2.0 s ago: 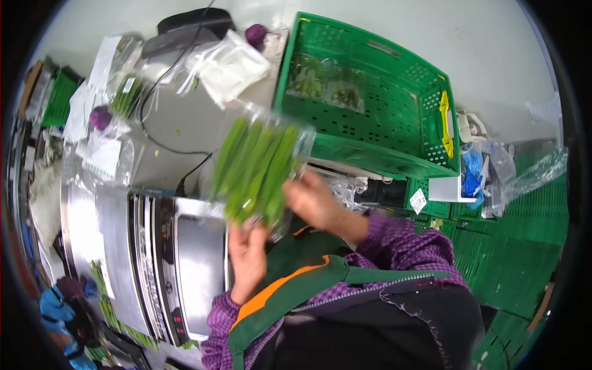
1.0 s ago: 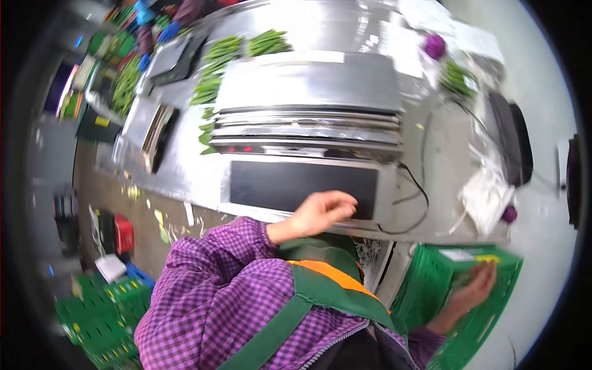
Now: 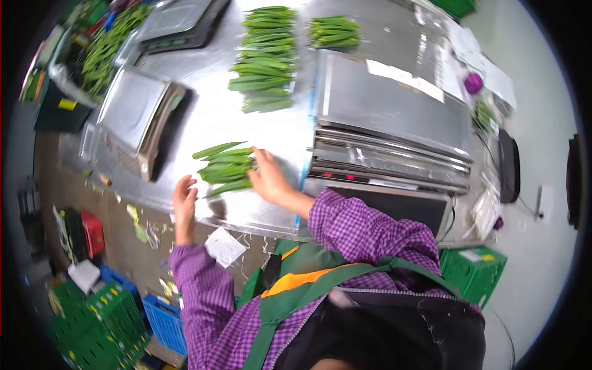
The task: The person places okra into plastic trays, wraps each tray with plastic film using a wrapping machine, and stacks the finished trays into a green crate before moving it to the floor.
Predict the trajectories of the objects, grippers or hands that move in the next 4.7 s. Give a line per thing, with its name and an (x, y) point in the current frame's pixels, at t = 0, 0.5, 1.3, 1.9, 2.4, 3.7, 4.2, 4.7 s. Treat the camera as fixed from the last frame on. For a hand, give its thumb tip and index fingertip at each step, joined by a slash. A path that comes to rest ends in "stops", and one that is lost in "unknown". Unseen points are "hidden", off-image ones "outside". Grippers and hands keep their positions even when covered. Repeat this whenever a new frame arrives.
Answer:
clear tray of okra: (227, 169) (430, 123) (444, 128) (414, 116) (411, 210) (403, 275) (470, 315) (437, 323)
clear plastic wrapping film: hidden (402, 162) (390, 172) (370, 150) (362, 166) stops
left hand: (196, 189)/(191, 176) (378, 119)/(371, 98) (375, 188)/(367, 170) (403, 77)/(399, 81) (392, 188)/(389, 200) (401, 269)/(394, 249) (455, 295)/(460, 284) (437, 267)/(434, 259)
right hand: (253, 172)/(257, 148) (451, 128)/(454, 114) (472, 186)/(467, 183) (455, 103)/(447, 99) (444, 201)/(430, 205) (403, 300)/(398, 285) (462, 327)/(462, 324) (433, 333)/(435, 334)

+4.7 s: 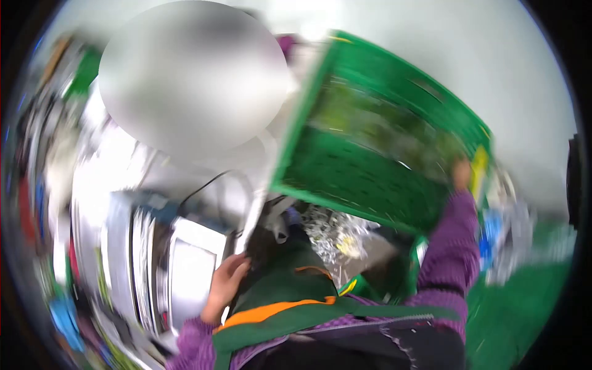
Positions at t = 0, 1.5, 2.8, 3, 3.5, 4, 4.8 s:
clear tray of okra: hidden (115, 336) (108, 280) (108, 280) (123, 295) (181, 313) (206, 332)
clear plastic wrapping film: (199, 243) (199, 243) (148, 267) (111, 249) (130, 261) (153, 272) (153, 272)
left hand: (246, 265)/(245, 255) (127, 345)/(125, 341) (118, 339)/(118, 334) (82, 307)/(84, 303) (120, 306)/(129, 299) (176, 324)/(190, 322) (194, 336)/(200, 327)
right hand: (455, 160)/(458, 155) (106, 313)/(103, 307) (85, 265)/(84, 267) (65, 248)/(63, 245) (113, 262)/(124, 266) (175, 284)/(187, 282) (231, 327)/(222, 318)

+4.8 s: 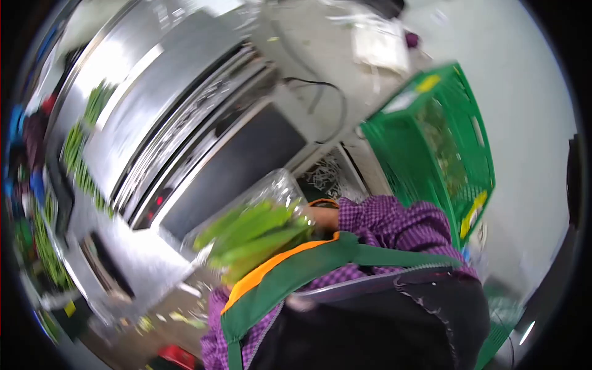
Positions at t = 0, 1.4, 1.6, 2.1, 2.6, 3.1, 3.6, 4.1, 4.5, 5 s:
clear tray of okra: (252, 231) (421, 122) (449, 128) hidden hidden hidden hidden hidden hidden hidden
clear tray of okra: (87, 170) (87, 170) (87, 170) (87, 170) (87, 170) (84, 175) (76, 180) (126, 117) (134, 105) (134, 105)
clear plastic wrapping film: (199, 139) (199, 139) (199, 139) (199, 139) (199, 139) (199, 139) (199, 139) (199, 139) (180, 138) (137, 133)
left hand: (226, 234)/(235, 223) (336, 156)/(332, 145) (328, 155)/(325, 144) (303, 168)/(299, 155) (100, 223)/(98, 220) (97, 215)/(95, 214) (76, 211)/(74, 208) (111, 158)/(106, 147) (122, 194)/(117, 191) (76, 199)/(83, 200)
right hand: (281, 235)/(264, 222) (439, 133)/(433, 129) (462, 132)/(454, 126) (419, 133)/(415, 131) (135, 86)/(136, 77) (88, 165)/(90, 161) (83, 154)/(85, 149) (155, 79)/(156, 69) (204, 81)/(214, 74) (152, 32)/(138, 42)

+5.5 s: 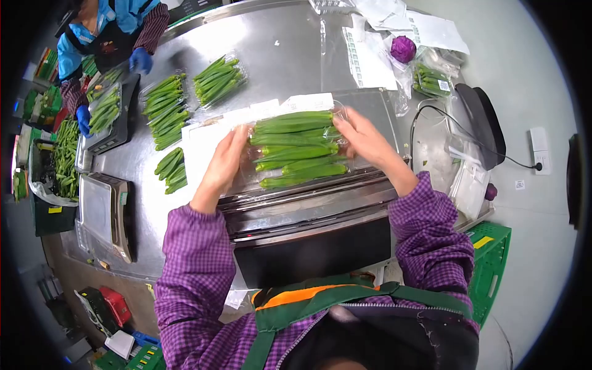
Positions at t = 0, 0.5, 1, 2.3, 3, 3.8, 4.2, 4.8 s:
clear tray of okra: (298, 148) (319, 255) (320, 281) (471, 301) (436, 300) hidden hidden hidden
clear tray of okra: hidden hidden hidden hidden hidden (154, 196) (163, 189) (269, 150)
left hand: (242, 128)/(254, 131) (273, 248)/(285, 251) (246, 279)/(257, 285) (446, 318)/(456, 301) (416, 294)/(418, 284) (142, 205)/(138, 201) (144, 199)/(145, 195) (225, 165)/(223, 151)
right hand: (337, 121)/(335, 117) (358, 242)/(353, 248) (383, 252)/(379, 249) (482, 316)/(483, 306) (445, 304)/(450, 296) (160, 187)/(160, 165) (167, 177)/(174, 149) (299, 137)/(309, 110)

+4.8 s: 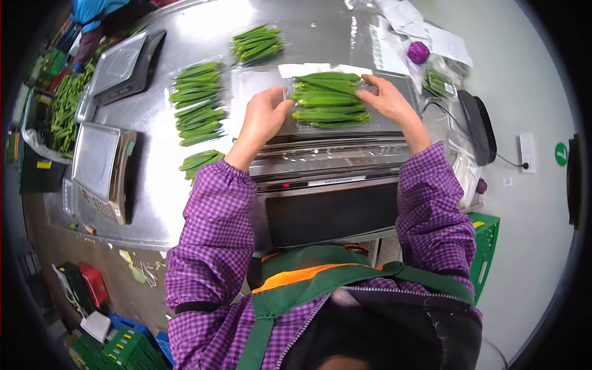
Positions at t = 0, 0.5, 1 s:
clear tray of okra: (329, 99) (344, 103) (344, 103)
left hand: (286, 104)/(283, 94) (283, 157)/(273, 149) (285, 181)/(274, 162)
right hand: (356, 93)/(362, 77) (392, 146)/(399, 146) (412, 148)/(408, 147)

